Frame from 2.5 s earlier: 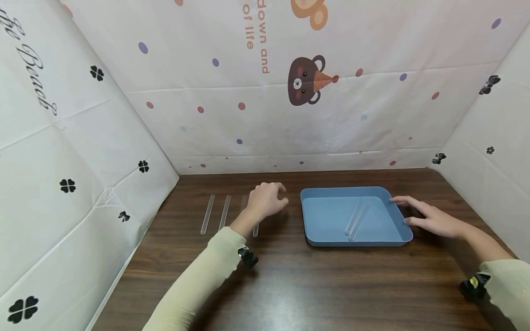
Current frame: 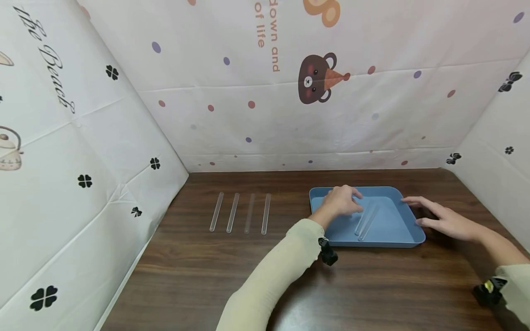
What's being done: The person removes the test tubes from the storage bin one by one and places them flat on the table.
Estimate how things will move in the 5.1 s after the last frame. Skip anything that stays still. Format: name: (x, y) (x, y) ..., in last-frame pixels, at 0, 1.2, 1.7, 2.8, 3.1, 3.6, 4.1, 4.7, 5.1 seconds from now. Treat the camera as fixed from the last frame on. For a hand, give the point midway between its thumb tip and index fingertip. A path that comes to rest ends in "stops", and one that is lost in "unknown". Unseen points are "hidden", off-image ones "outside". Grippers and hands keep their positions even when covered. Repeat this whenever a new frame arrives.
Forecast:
clear test tube: (364, 218) (362, 215) (361, 214) (358, 208) (355, 206) (348, 205) (337, 200) (316, 195) (299, 194)
left hand: (368, 205) (371, 212) (371, 213) (368, 204) (366, 203) (356, 202) (344, 198) (320, 191) (304, 190)

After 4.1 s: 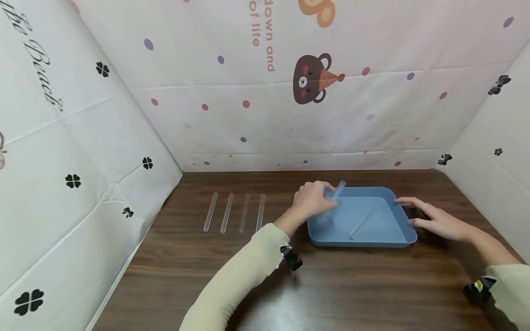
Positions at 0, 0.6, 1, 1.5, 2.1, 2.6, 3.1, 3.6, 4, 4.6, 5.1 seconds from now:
clear test tube: (331, 200) (310, 196) (294, 194) (284, 198) (283, 210) (284, 215) stops
left hand: (338, 198) (314, 192) (298, 190) (288, 194) (285, 205) (287, 210) (287, 211) (286, 211) (284, 210) (284, 208) (291, 201)

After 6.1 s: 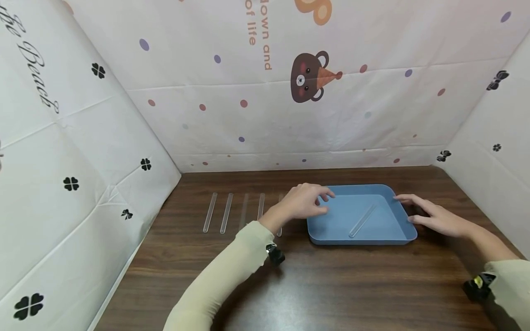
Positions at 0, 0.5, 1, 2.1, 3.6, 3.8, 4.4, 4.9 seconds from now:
left hand: (334, 204) (349, 203) (360, 202) (376, 215) (376, 218) (376, 218) (377, 215) (372, 213)

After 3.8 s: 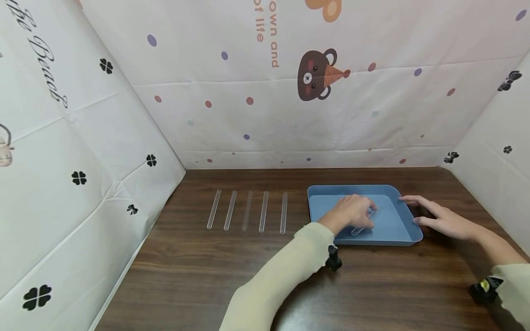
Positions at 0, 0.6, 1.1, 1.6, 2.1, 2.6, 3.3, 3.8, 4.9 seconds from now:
clear test tube: (367, 221) (369, 219) (365, 216) (358, 216) (349, 217) (337, 221) (309, 220) (285, 214) (233, 201)
left hand: (382, 219) (383, 215) (377, 214) (370, 214) (359, 215) (346, 220) (315, 219) (288, 213) (233, 198)

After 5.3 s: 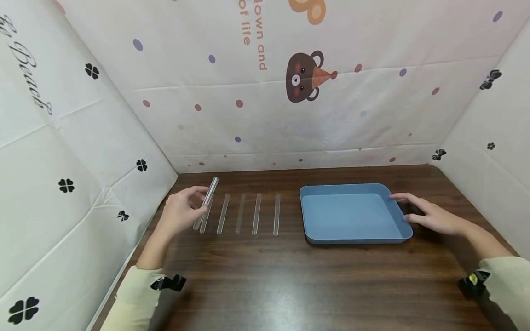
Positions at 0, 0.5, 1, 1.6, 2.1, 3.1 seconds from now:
clear test tube: (206, 203) (196, 199) (193, 202) (192, 209) (192, 212) (191, 213)
left hand: (206, 198) (194, 194) (192, 197) (191, 205) (193, 209) (190, 211)

